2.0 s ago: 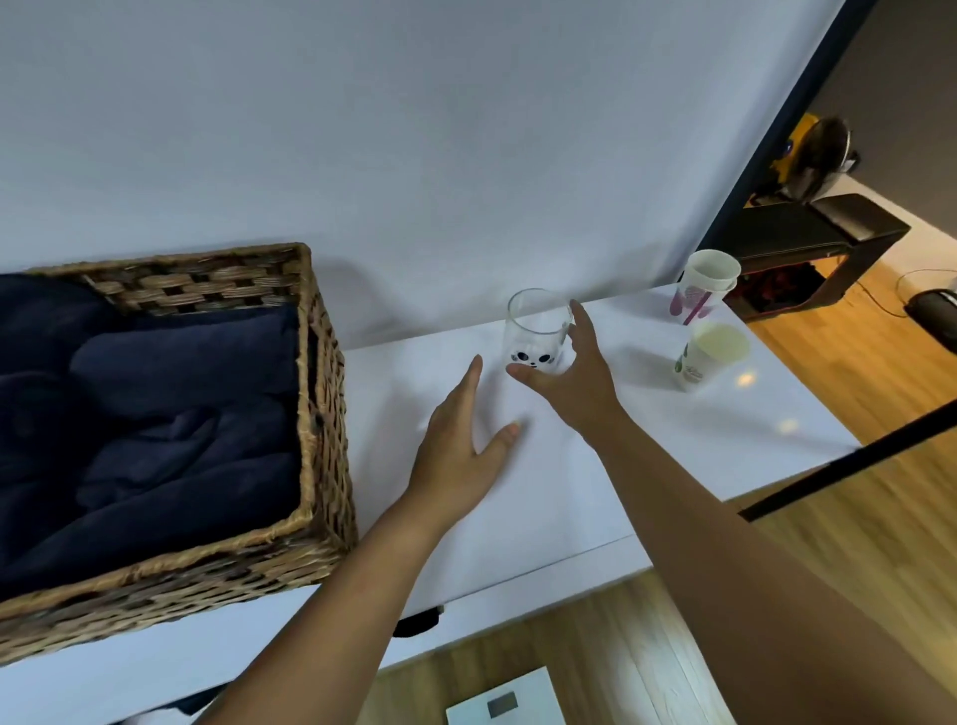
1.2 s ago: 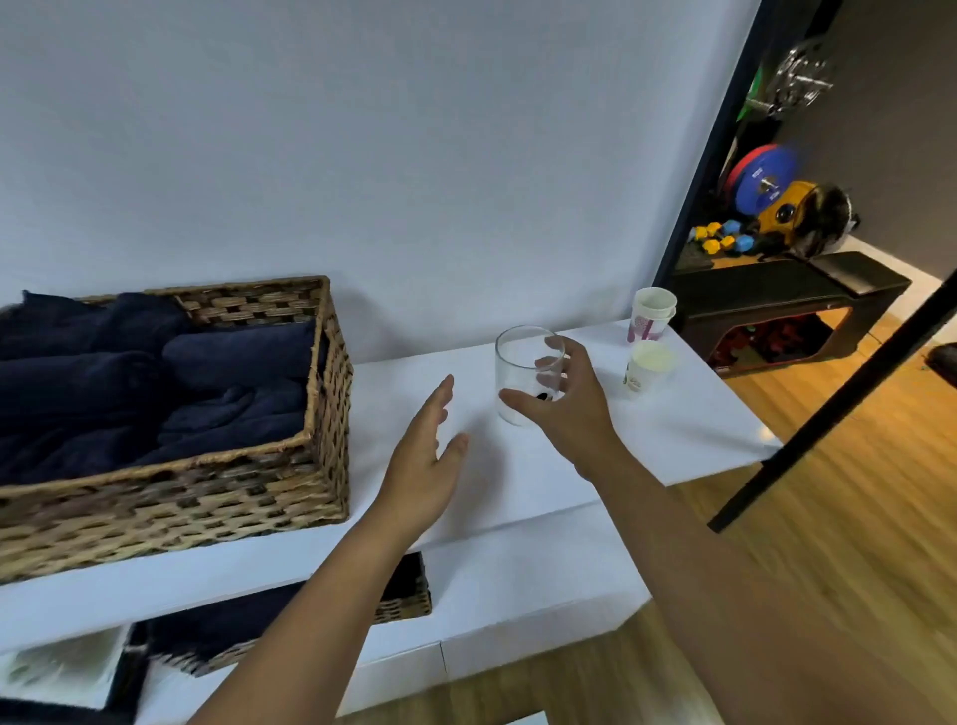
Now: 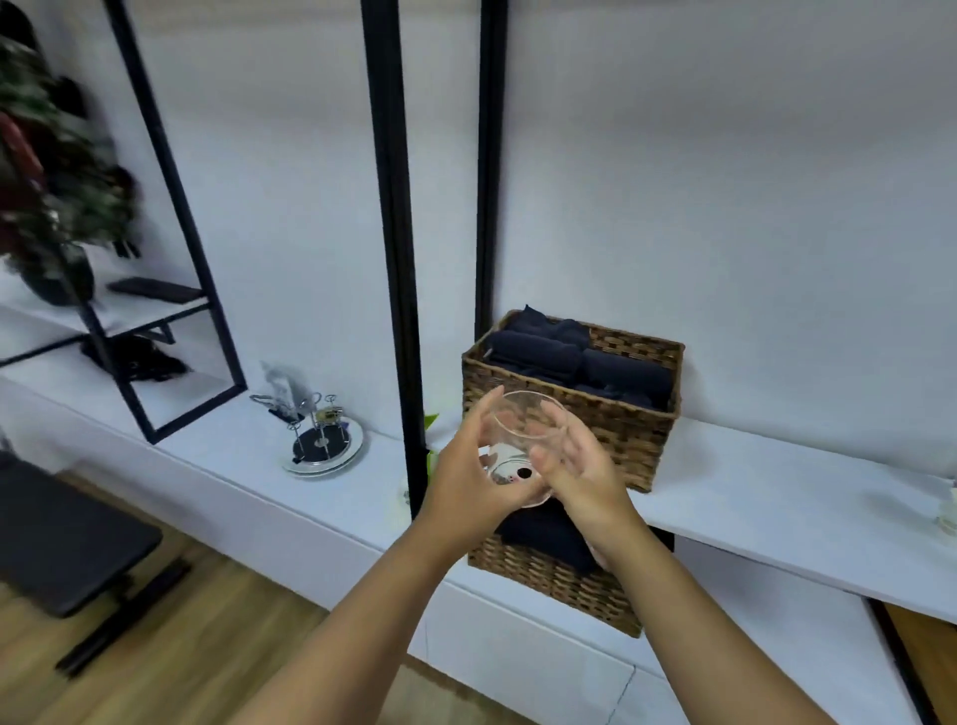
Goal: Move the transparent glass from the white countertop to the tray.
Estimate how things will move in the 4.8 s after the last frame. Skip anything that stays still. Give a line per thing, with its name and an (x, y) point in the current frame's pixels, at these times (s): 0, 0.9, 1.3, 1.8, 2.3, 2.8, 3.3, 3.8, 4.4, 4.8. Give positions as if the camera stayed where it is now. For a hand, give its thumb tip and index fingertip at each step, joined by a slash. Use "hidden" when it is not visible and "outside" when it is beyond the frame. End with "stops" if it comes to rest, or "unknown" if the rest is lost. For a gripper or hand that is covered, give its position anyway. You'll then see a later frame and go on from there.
transparent glass with cartoon face: (525, 445) (231, 417) (205, 382) (207, 339) (203, 325) (205, 328) (244, 336) (261, 371) (274, 402) (281, 414)
left hand: (554, 479)/(510, 391) (243, 443)/(200, 371) (219, 396)/(179, 341) (226, 355)/(188, 313) (190, 320)/(188, 293) (188, 328)/(205, 297) (233, 354)/(241, 324) (258, 384)/(261, 360) (278, 415)/(276, 395) (284, 425)/(281, 405)
right hand: (526, 442)/(538, 403) (274, 408)/(249, 416) (238, 370)/(222, 381) (234, 336)/(204, 348) (232, 325)/(213, 333) (232, 321)/(245, 324) (240, 332)/(278, 322) (248, 382)/(274, 354) (282, 393)/(295, 386) (295, 403)/(306, 397)

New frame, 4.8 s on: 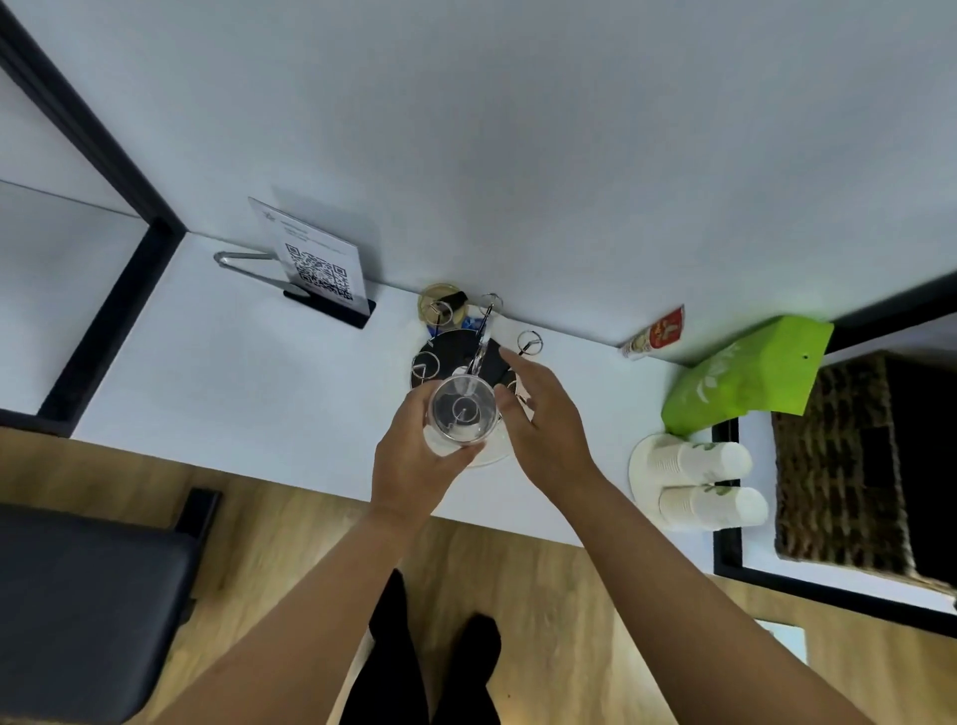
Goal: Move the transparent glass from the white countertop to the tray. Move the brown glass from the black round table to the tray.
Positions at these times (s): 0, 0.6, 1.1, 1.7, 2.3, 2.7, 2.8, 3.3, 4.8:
left hand: (487, 445)/(448, 386) (487, 435)/(455, 390) (484, 437)/(454, 393) (485, 438)/(446, 381) (460, 464)/(417, 401) (496, 416)/(489, 353) (520, 404)/(520, 332) outside unknown
right hand: (499, 387)/(501, 351) (452, 447)/(489, 356) (454, 443)/(488, 355) (459, 438)/(496, 353) (485, 435)/(525, 355) (529, 409)/(557, 335) (553, 405)/(585, 330) outside unknown

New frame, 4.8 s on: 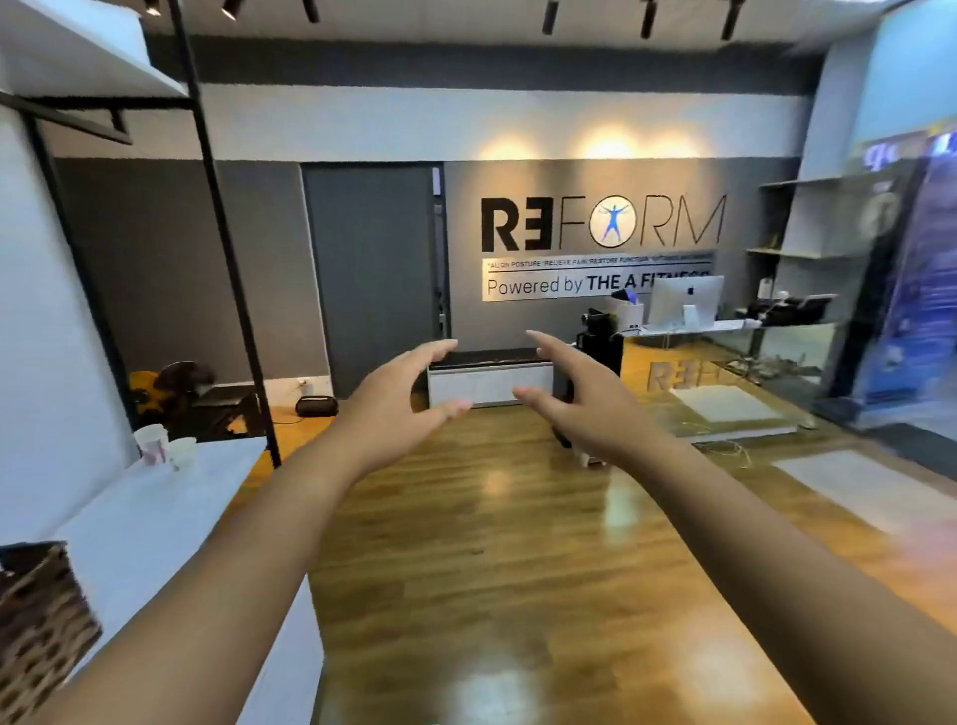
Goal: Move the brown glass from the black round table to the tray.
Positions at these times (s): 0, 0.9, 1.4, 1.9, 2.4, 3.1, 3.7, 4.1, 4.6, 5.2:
left hand: (467, 399)/(456, 334) (677, 330)/(677, 300) (745, 320)/(749, 298) (811, 317)/(824, 296) outside outside outside outside outside outside
right hand: (517, 387)/(528, 329) (708, 336)/(727, 302) (774, 326)/(798, 297) (836, 322)/(870, 300) outside outside outside outside outside outside

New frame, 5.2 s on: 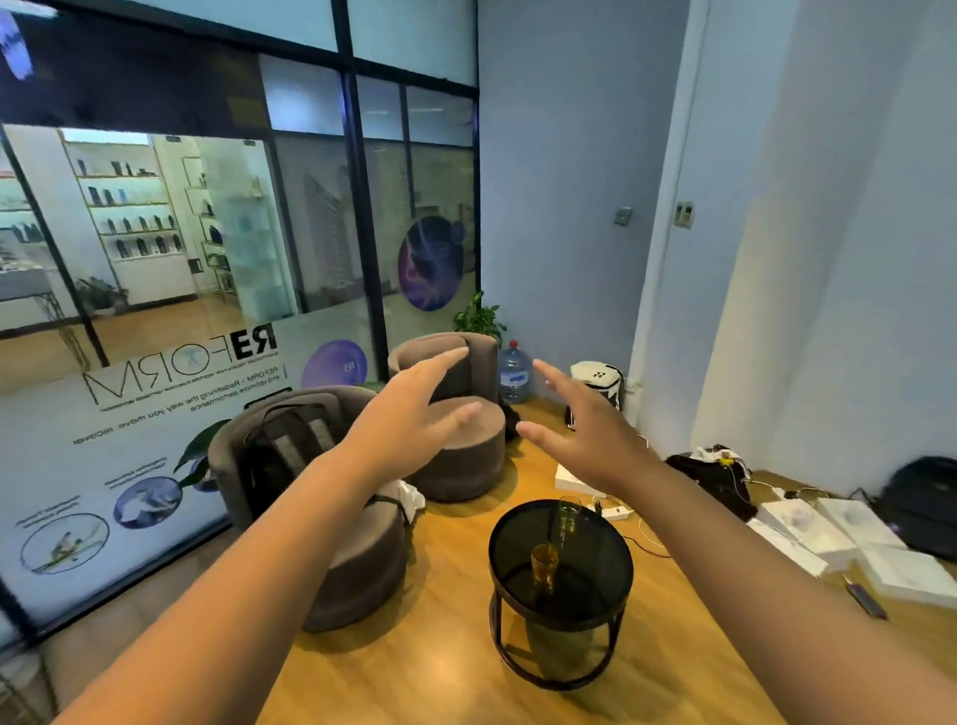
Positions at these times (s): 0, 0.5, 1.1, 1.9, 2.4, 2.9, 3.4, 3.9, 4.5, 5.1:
brown amber glass with sleeve: (544, 564) (544, 564) (544, 564) (544, 564) (544, 564) (544, 564) (544, 564) (572, 533) (633, 454) (702, 383)
left hand: (479, 406)/(464, 346) (500, 376)/(494, 341) (548, 337)/(540, 310) (555, 403)/(558, 387) (551, 475)/(557, 460) (554, 554)/(559, 516) (555, 569)/(558, 532) (576, 537)/(582, 501) (637, 453)/(650, 423) (691, 369)/(717, 357)
right hand: (519, 420)/(538, 353) (530, 378)/(550, 336) (575, 343)/(593, 316) (572, 404)/(589, 394) (572, 466)/(586, 464) (576, 524)/(581, 530) (586, 542)/(588, 551) (563, 514)/(589, 522) (606, 450)/(646, 450) (681, 377)/(731, 377)

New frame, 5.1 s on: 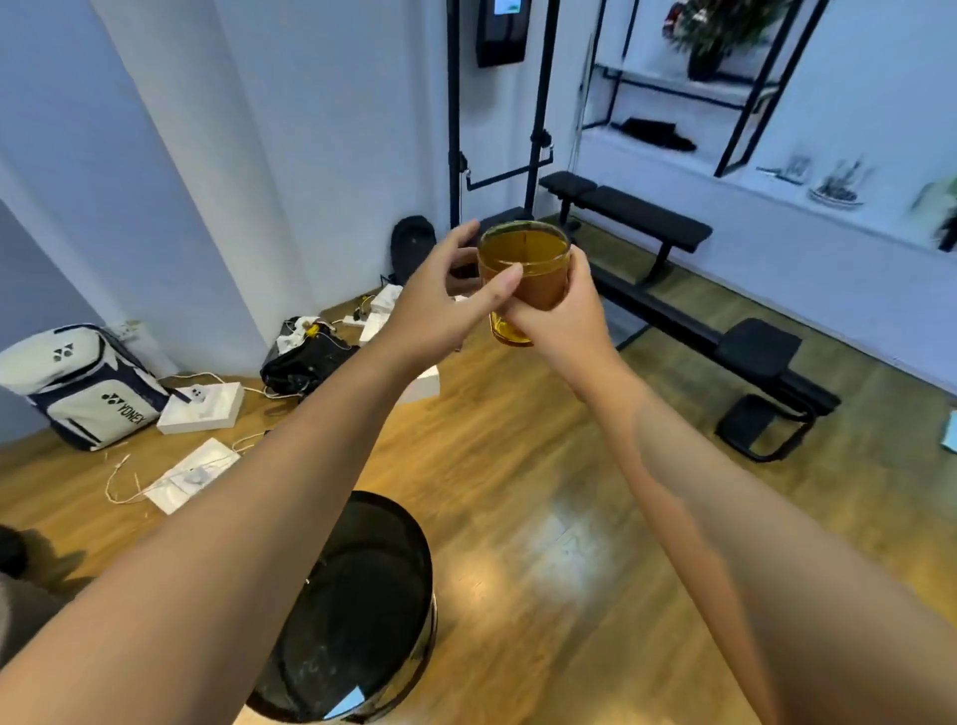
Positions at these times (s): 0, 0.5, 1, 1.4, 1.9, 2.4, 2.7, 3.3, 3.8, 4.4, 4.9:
brown amber glass with sleeve: (525, 280) outside hidden hidden hidden outside outside outside outside outside outside
left hand: (526, 269)/(492, 222) outside/(892, 220) unknown
right hand: (499, 291)/(542, 244) outside unknown

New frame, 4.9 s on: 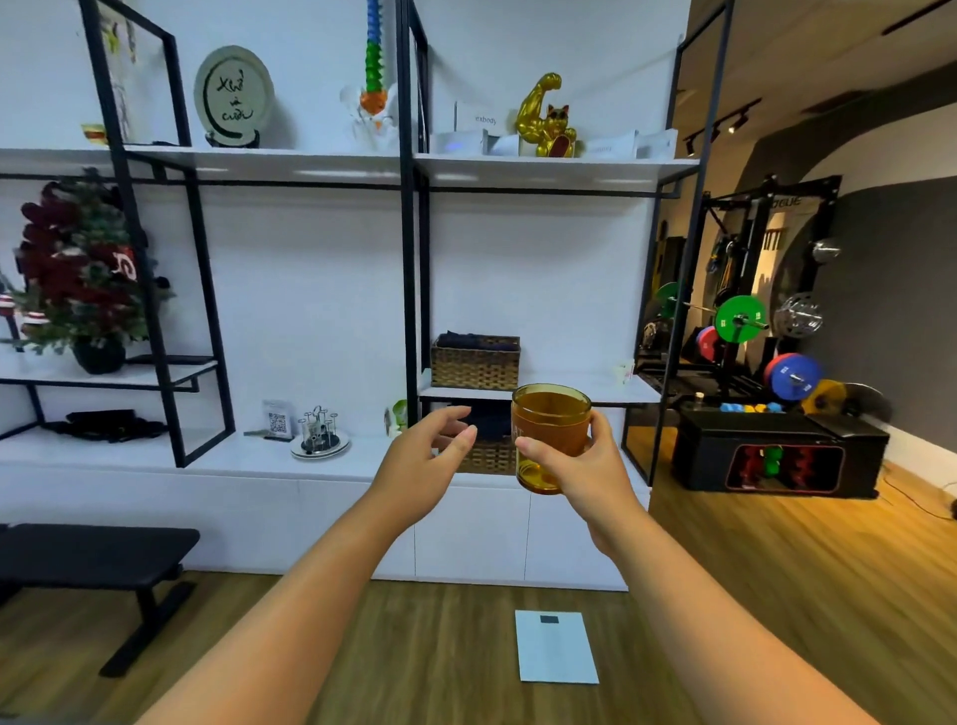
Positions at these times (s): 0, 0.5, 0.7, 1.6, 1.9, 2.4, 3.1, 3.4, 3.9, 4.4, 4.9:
brown amber glass with sleeve: (550, 437) (486, 362) (474, 352) (424, 328) (390, 319) (339, 321) (299, 330) (305, 334) (296, 337) (296, 348) (298, 370)
left hand: (469, 428)/(472, 409) (430, 361)/(434, 351) (430, 348)/(432, 340) (396, 318)/(392, 313) (365, 308)/(363, 304) (329, 304)/(325, 301) (307, 317)/(291, 315) (312, 324)/(300, 323) (299, 325)/(290, 324) (293, 347)/(286, 339) (299, 376)/(295, 364)
right hand: (520, 439)/(567, 403) (463, 365)/(485, 349) (455, 352)/(473, 340) (413, 330)/(423, 319) (377, 320)/(387, 311) (328, 322)/(335, 316) (292, 336)/(295, 327) (299, 339)/(300, 331) (303, 338)/(301, 346) (299, 348)/(303, 352) (290, 375)/(298, 364)

